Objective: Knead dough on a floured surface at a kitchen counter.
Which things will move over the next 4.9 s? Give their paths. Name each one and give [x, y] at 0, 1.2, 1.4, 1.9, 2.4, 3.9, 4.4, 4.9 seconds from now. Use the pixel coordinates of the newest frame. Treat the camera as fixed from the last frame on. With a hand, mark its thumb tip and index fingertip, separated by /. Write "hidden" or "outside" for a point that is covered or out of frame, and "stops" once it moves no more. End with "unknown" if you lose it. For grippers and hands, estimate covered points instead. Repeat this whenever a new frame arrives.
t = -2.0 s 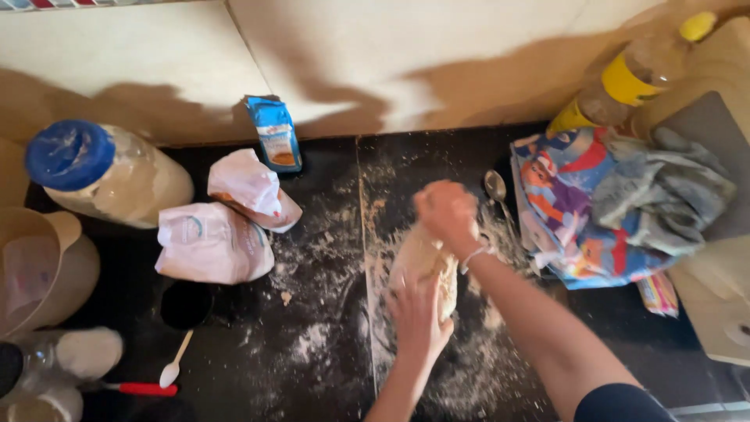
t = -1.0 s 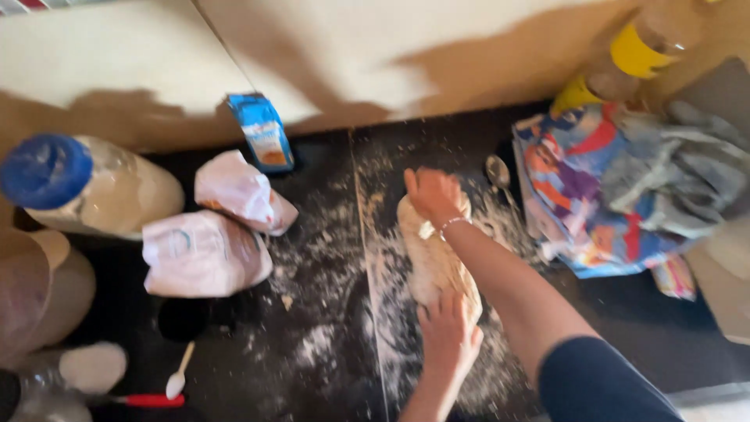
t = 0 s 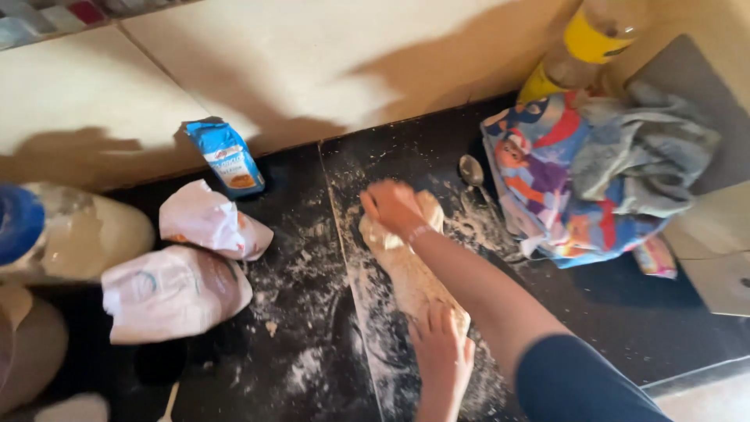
pale lump of dough: [412, 270] [438, 290] [439, 288] [410, 271] [447, 287] [405, 274] [445, 284] [406, 265]
left hand: [470, 341]/[447, 305] [454, 338]/[442, 297] [455, 345]/[440, 307] [458, 348]/[443, 318] [456, 343]/[461, 334] [453, 341]/[436, 314] [450, 347]/[437, 338] [430, 328]/[375, 266]
right hand: [365, 192]/[374, 213] [386, 315]/[405, 306] [396, 301]/[416, 316] [351, 190]/[360, 195] [413, 312]/[435, 322] [324, 230]/[335, 230] [414, 309]/[433, 321] [339, 231]/[357, 238]

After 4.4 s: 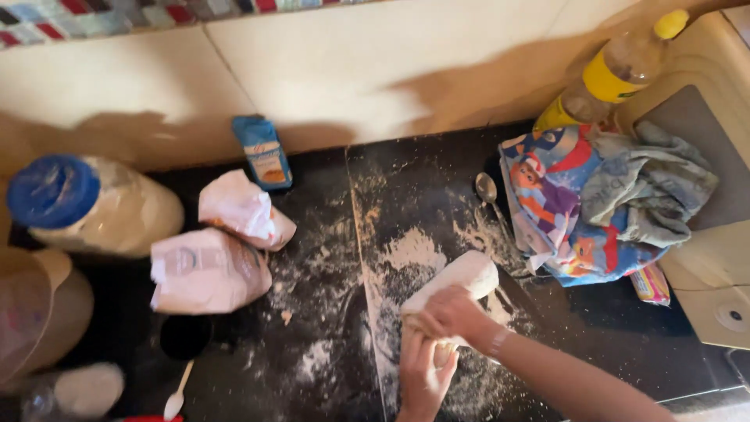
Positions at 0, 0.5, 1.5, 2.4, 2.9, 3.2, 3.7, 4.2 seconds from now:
pale lump of dough: [454, 291] [418, 270] [443, 275] [426, 277] [431, 268] [443, 283] [410, 260] [447, 285]
left hand: [454, 350]/[443, 340] [434, 333]/[389, 267] [468, 356]/[458, 325] [467, 354]/[450, 304] [464, 349]/[452, 304] [467, 339]/[456, 284] [454, 358]/[447, 305] [458, 346]/[446, 304]
right hand: [423, 311]/[438, 325] [357, 231]/[373, 240] [399, 177]/[411, 182] [402, 203]/[402, 222] [395, 167]/[403, 182] [403, 277]/[419, 295] [372, 170]/[379, 186] [387, 286]/[414, 287]

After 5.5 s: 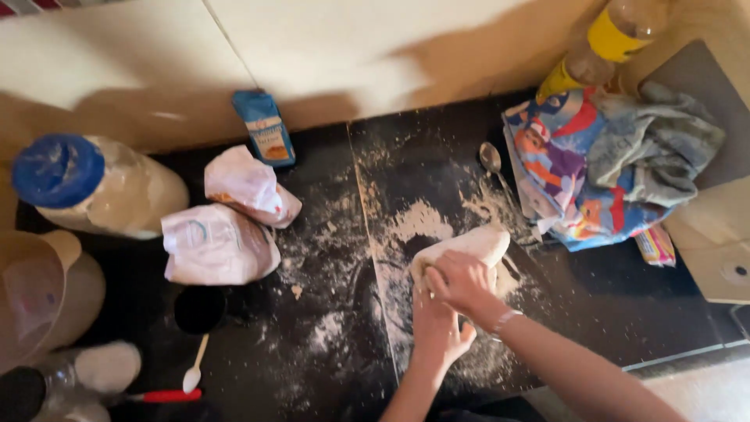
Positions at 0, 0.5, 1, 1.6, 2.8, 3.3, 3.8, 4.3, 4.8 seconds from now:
pale lump of dough: [463, 263] [438, 234] [456, 252] [436, 242] [435, 235] [457, 258] [456, 279] [444, 247] [444, 244]
left hand: [475, 319]/[457, 270] [467, 316]/[457, 273] [473, 314]/[456, 279] [460, 321]/[453, 278] [427, 306]/[425, 274] [429, 293]/[412, 232] [473, 309]/[424, 272] [475, 320]/[449, 291] [471, 309]/[452, 282]
right hand: [433, 268]/[436, 280] [383, 163]/[395, 172] [392, 239]/[424, 249] [377, 192]/[389, 199] [382, 226]/[394, 225] [431, 218]/[421, 226] [435, 236]/[444, 259] [417, 177]/[419, 181] [404, 149]/[420, 185]

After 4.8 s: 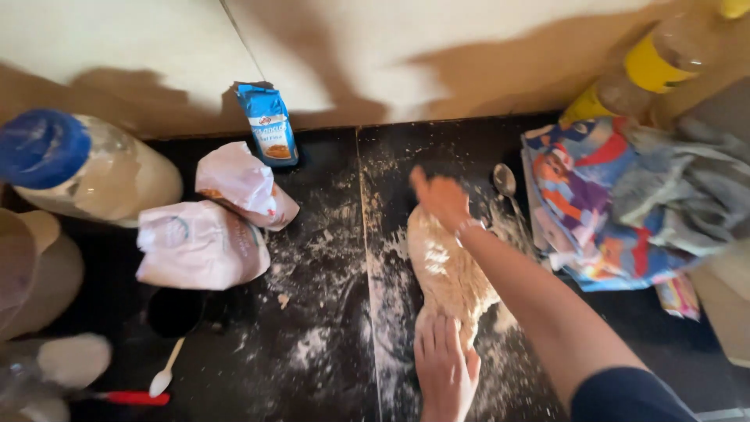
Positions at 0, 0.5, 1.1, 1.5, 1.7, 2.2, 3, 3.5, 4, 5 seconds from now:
pale lump of dough: [448, 275] [447, 293] [432, 266] [449, 294] [436, 279] [419, 252] [436, 303] [440, 328] [452, 352] [428, 316]
left hand: [470, 350]/[452, 318] [471, 379]/[451, 336] [467, 357]/[441, 315] [456, 370]/[426, 326] [439, 368]/[429, 326] [423, 362]/[411, 332] [419, 307]/[416, 296] [424, 286]/[440, 281] [445, 311]/[440, 308] [424, 246]/[414, 251]
right hand: [415, 168]/[428, 208] [419, 254]/[410, 238] [403, 148]/[413, 176] [407, 275]/[424, 301] [389, 237]/[395, 250] [384, 151]/[396, 161] [443, 234]/[442, 236] [423, 303]/[428, 319] [454, 331]/[437, 327] [432, 262]/[436, 271]

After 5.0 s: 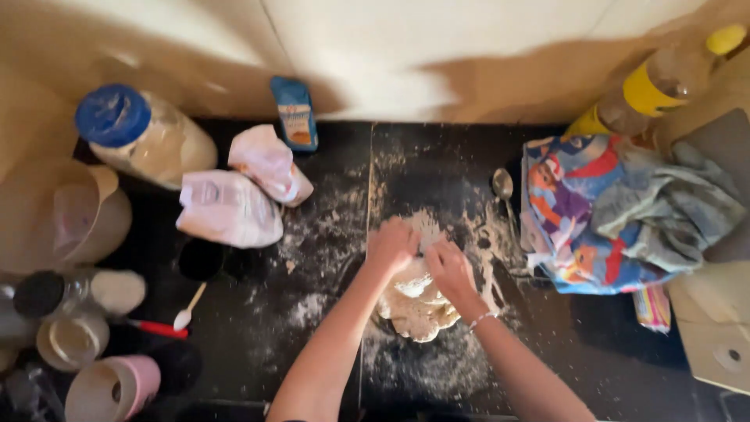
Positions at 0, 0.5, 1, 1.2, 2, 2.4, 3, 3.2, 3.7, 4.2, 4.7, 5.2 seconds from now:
pale lump of dough: [415, 298] [424, 294] [419, 256] [416, 242] [414, 287] [423, 264] [415, 273] [417, 261] [410, 277] [416, 251] [407, 282] [413, 246]
left hand: [419, 235]/[411, 239] [433, 279]/[428, 298] [420, 219]/[424, 226] [434, 211]/[428, 205] [432, 225]/[428, 230] [445, 177]/[436, 185] [434, 226]/[439, 238] [435, 191]/[434, 198] [434, 276]/[423, 293] [456, 196]/[446, 199] [423, 239]/[420, 258] [435, 180]/[426, 191]
right hand: [424, 250]/[428, 260] [434, 281]/[440, 298] [441, 243]/[440, 254] [443, 226]/[444, 216] [433, 279]/[444, 294] [434, 269]/[446, 289] [438, 278]/[449, 291] [437, 276]/[445, 292] [449, 288]/[453, 275] [437, 270]/[448, 298] [429, 270]/[446, 250] [435, 275]/[449, 271]

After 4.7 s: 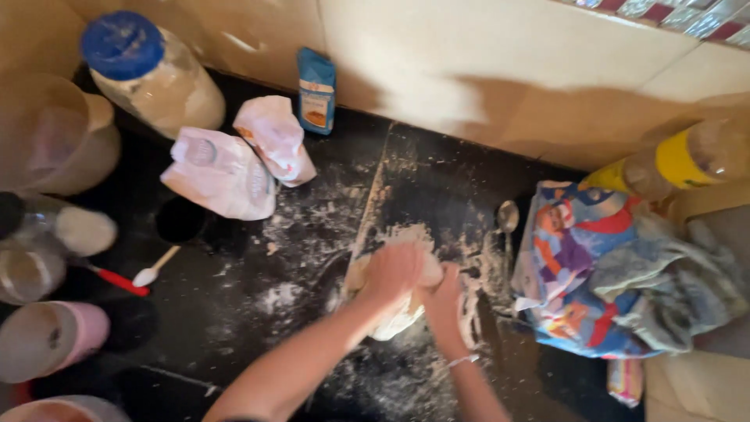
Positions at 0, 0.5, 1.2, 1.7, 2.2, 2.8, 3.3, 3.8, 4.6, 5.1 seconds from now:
pale lump of dough: [393, 290] [406, 255] [413, 268] [421, 262] [414, 275] [406, 265] [412, 264] [421, 258] [429, 247] [406, 290]
left hand: [419, 251]/[410, 269] [445, 195]/[432, 204] [471, 265]/[457, 261] [424, 202]/[403, 205] [456, 240]/[448, 237] [477, 277]/[441, 286] [454, 264]/[445, 264] [430, 195]/[408, 193] [465, 180]/[448, 183] [428, 305]/[416, 320]
right hand: [418, 284]/[438, 268] [421, 290]/[437, 289] [427, 309]/[441, 310] [437, 302]/[456, 260] [412, 329]/[431, 305] [417, 300]/[440, 271] [391, 334]/[413, 317] [407, 322]/[434, 275] [395, 308]/[406, 288] [396, 339]/[400, 309]

